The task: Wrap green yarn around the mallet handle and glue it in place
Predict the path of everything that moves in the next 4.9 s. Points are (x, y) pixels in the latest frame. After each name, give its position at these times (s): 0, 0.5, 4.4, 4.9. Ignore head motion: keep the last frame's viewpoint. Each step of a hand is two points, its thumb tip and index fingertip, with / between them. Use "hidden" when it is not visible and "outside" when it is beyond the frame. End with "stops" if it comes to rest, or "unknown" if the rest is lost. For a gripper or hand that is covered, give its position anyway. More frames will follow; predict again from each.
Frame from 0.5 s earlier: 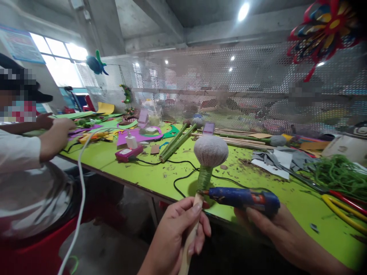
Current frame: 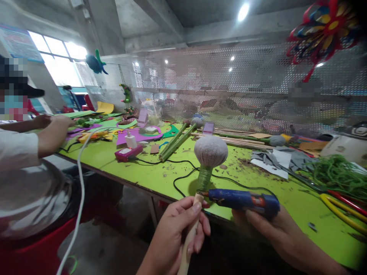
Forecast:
wooden mallet with grey cloth head: (201, 191) (199, 191) (201, 163) (201, 163)
blue hot glue gun: (247, 201) (253, 202) (244, 151) (244, 151)
left hand: (200, 201)/(207, 210) (198, 204)/(206, 209) outside (231, 274)/outside
right hand: (243, 211)/(242, 227) (252, 210)/(246, 231) outside outside

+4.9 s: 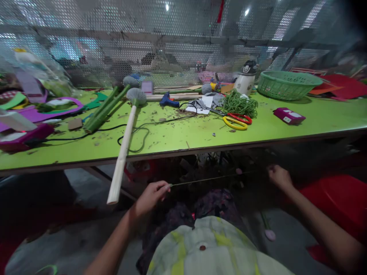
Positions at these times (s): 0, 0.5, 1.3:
strand of green yarn: (212, 179) (183, 203) (194, 190)
left hand: (172, 184)/(170, 192) (189, 180)/(198, 192) (170, 206)/(167, 216)
right hand: (260, 162)/(260, 163) (193, 189)/(189, 188) (216, 174)/(218, 178)

